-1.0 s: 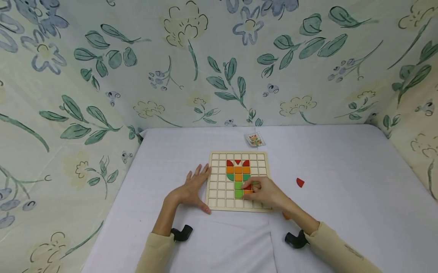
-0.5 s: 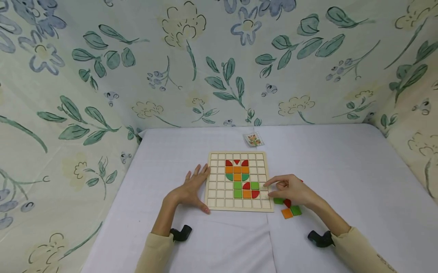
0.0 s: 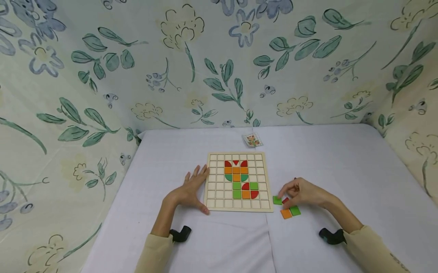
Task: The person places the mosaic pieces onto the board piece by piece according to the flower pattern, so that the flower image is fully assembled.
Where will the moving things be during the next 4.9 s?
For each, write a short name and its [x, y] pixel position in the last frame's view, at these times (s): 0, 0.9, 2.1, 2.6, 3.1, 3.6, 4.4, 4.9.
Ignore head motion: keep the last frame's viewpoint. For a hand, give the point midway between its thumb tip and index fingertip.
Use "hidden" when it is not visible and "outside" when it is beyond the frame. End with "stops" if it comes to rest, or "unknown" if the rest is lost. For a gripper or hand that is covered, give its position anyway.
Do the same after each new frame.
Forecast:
green square tile: [295, 211] [295, 211] [295, 211] [295, 211] [293, 208] [288, 192] [286, 184] [283, 182]
green square tile: [277, 200] [276, 195] [273, 184] stops
orange square tile: [286, 214] [282, 203] [279, 192] stops
red quarter-circle tile: [286, 201] [288, 201] [289, 197] [289, 197] [289, 196] [290, 186] [292, 181] [291, 180]
right hand: [286, 205] [285, 197] [295, 201] [294, 201] [296, 201] [292, 189] [290, 185] [289, 184]

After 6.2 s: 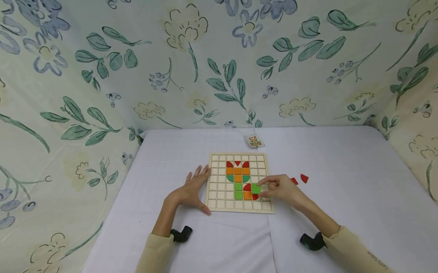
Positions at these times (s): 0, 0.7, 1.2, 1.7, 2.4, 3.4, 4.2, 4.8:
green square tile: [256, 190] [241, 204] stops
right hand: [263, 191] [248, 206] [248, 206] [247, 206] [244, 205] [274, 189] [246, 206] [264, 194]

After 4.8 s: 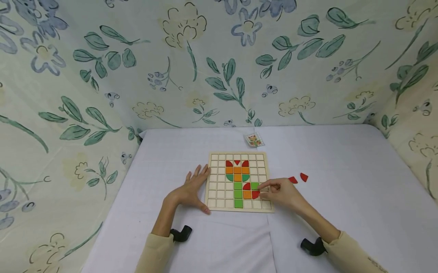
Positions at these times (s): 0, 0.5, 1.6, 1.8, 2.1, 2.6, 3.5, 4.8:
red quarter-circle tile: [293, 180] [291, 179] [287, 175] [287, 175] [285, 174] [285, 174] [261, 175] [230, 186]
right hand: [263, 193] [298, 180] [292, 175] [293, 176] [292, 175] [289, 174] [264, 176] [234, 188]

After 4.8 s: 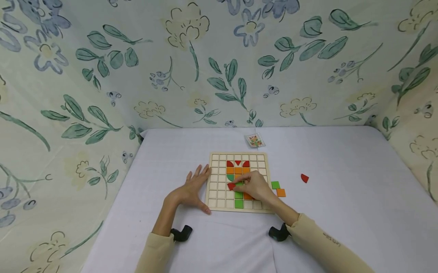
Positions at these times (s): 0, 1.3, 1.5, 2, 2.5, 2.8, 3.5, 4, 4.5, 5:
orange square tile: [281, 193] [281, 193] [281, 193] [281, 193] [281, 193] [280, 193] [278, 191] [264, 186] [237, 195] [233, 195]
right hand: [235, 188] [233, 188] [234, 187] [264, 181] [289, 191] [288, 195] [286, 193] [271, 188] [243, 198] [238, 197]

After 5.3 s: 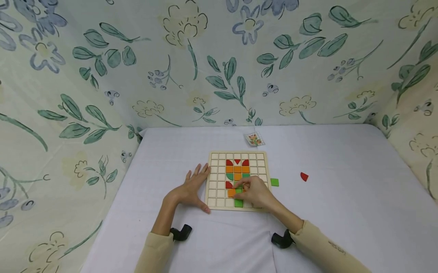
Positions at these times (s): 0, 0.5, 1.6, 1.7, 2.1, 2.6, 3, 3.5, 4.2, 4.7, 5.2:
green square tile: [274, 182] [274, 182] [274, 182] [274, 182] [274, 182] [275, 182] [275, 183] [269, 178] [226, 184] [224, 184] [221, 185]
right hand: [236, 195] [235, 196] [268, 182] [275, 181] [287, 183] [283, 184] [282, 184] [274, 179] [230, 186] [229, 185] [226, 186]

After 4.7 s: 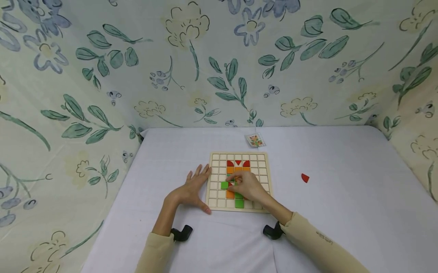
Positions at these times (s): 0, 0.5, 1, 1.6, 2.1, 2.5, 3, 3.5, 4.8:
red quarter-circle tile: [305, 178] [305, 178] [305, 178] [305, 178] [305, 178] [300, 180] [297, 180] [295, 181] [291, 179]
right hand: [230, 186] [227, 187] [238, 183] [300, 177] [313, 179] [307, 182] [302, 180] [301, 182] [297, 181]

